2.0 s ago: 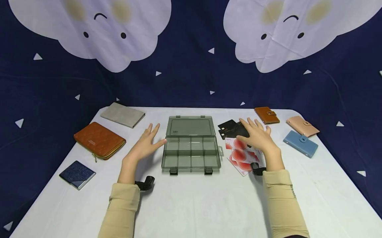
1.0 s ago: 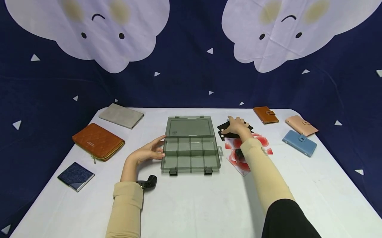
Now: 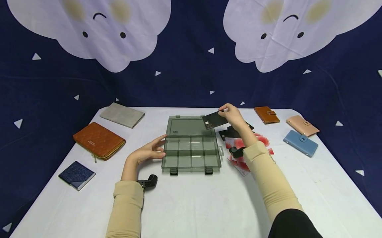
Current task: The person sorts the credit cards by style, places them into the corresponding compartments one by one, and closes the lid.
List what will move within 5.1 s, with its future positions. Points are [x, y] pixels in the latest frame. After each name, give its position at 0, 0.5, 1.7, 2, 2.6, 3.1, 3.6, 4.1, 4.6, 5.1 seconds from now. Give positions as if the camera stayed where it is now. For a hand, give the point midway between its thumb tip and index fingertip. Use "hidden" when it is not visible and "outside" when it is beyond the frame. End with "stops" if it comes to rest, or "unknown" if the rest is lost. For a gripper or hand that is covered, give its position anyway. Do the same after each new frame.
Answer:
black credit card: [214, 120] [184, 137] [177, 148] stops
black credit card: [230, 134] [230, 134] [230, 134] [230, 134] [230, 133] [231, 131] [220, 125] [204, 143] [202, 146] [202, 147]
right hand: [219, 111] [190, 129] [190, 135] [213, 123] [232, 133] [234, 130] [223, 120] [205, 137] [204, 142] [206, 144]

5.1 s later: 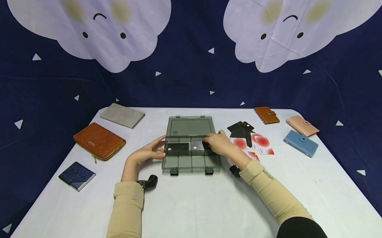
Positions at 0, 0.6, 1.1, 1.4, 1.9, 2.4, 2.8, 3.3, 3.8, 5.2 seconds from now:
black credit card: [239, 132] [238, 132] [238, 132] [238, 131] [240, 128] [231, 122] [210, 122] [189, 134] [178, 144] [177, 148]
right hand: [206, 144] [220, 130] [238, 131] [241, 132] [245, 123] [237, 116] [218, 116] [194, 127] [186, 139] [235, 122]

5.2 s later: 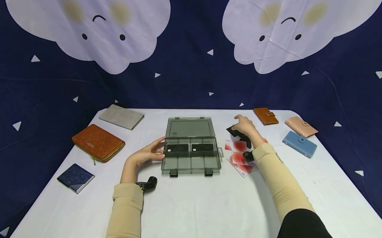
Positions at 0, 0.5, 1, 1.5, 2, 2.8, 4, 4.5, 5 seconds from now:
black credit card: hidden [243, 128] [240, 127] [229, 120] [204, 137] [202, 147] stops
right hand: [234, 123] [246, 133] [246, 128] [235, 117] [208, 131] [205, 143] [234, 124] [241, 132] [241, 128]

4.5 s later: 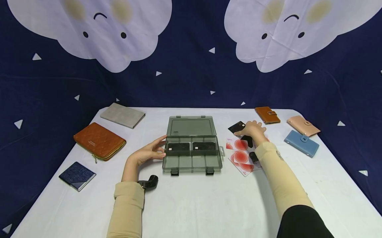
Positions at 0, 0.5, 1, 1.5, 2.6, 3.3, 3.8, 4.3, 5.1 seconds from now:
black credit card: [237, 128] [237, 126] [230, 123] [206, 122] [178, 146] stops
black credit card: [248, 140] [248, 140] [248, 140] [248, 140] [248, 140] [248, 140] [248, 140] [250, 138] [247, 127]
red and white credit card: [263, 144] [263, 144] [263, 144] [263, 144] [263, 144] [263, 144] [263, 144] [264, 150] [265, 154]
right hand: [243, 131] [243, 127] [235, 117] [213, 121] [188, 141] [194, 136] [248, 133] [254, 141] [253, 123]

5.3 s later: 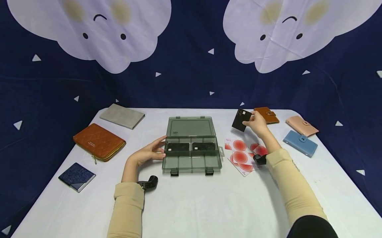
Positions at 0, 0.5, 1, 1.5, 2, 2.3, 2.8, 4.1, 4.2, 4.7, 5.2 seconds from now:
black credit card: [242, 120] [215, 123] [204, 144] [203, 147] stops
red and white credit card: [236, 145] [236, 145] [236, 145] [236, 145] [236, 145] [236, 145] [236, 145] [233, 140] [233, 139] [227, 133] [197, 144]
right hand: [247, 119] [219, 119] [203, 137] [204, 142] [206, 145] [212, 138] [234, 138] [229, 139] [229, 137] [221, 129] [196, 139]

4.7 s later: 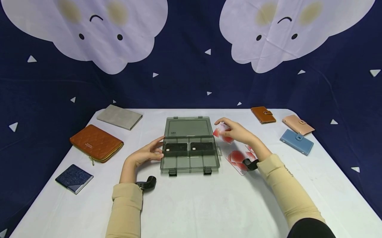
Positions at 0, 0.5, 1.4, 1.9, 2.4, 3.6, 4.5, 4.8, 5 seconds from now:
red and white credit card: [224, 133] [195, 144] [175, 163] stops
red and white credit card: [239, 157] [239, 157] [239, 157] [239, 157] [239, 157] [239, 157] [234, 144] [217, 141] [202, 141]
right hand: [218, 129] [194, 138] [182, 159] [182, 160] [196, 149] [239, 157] [232, 132] [219, 131] [209, 135]

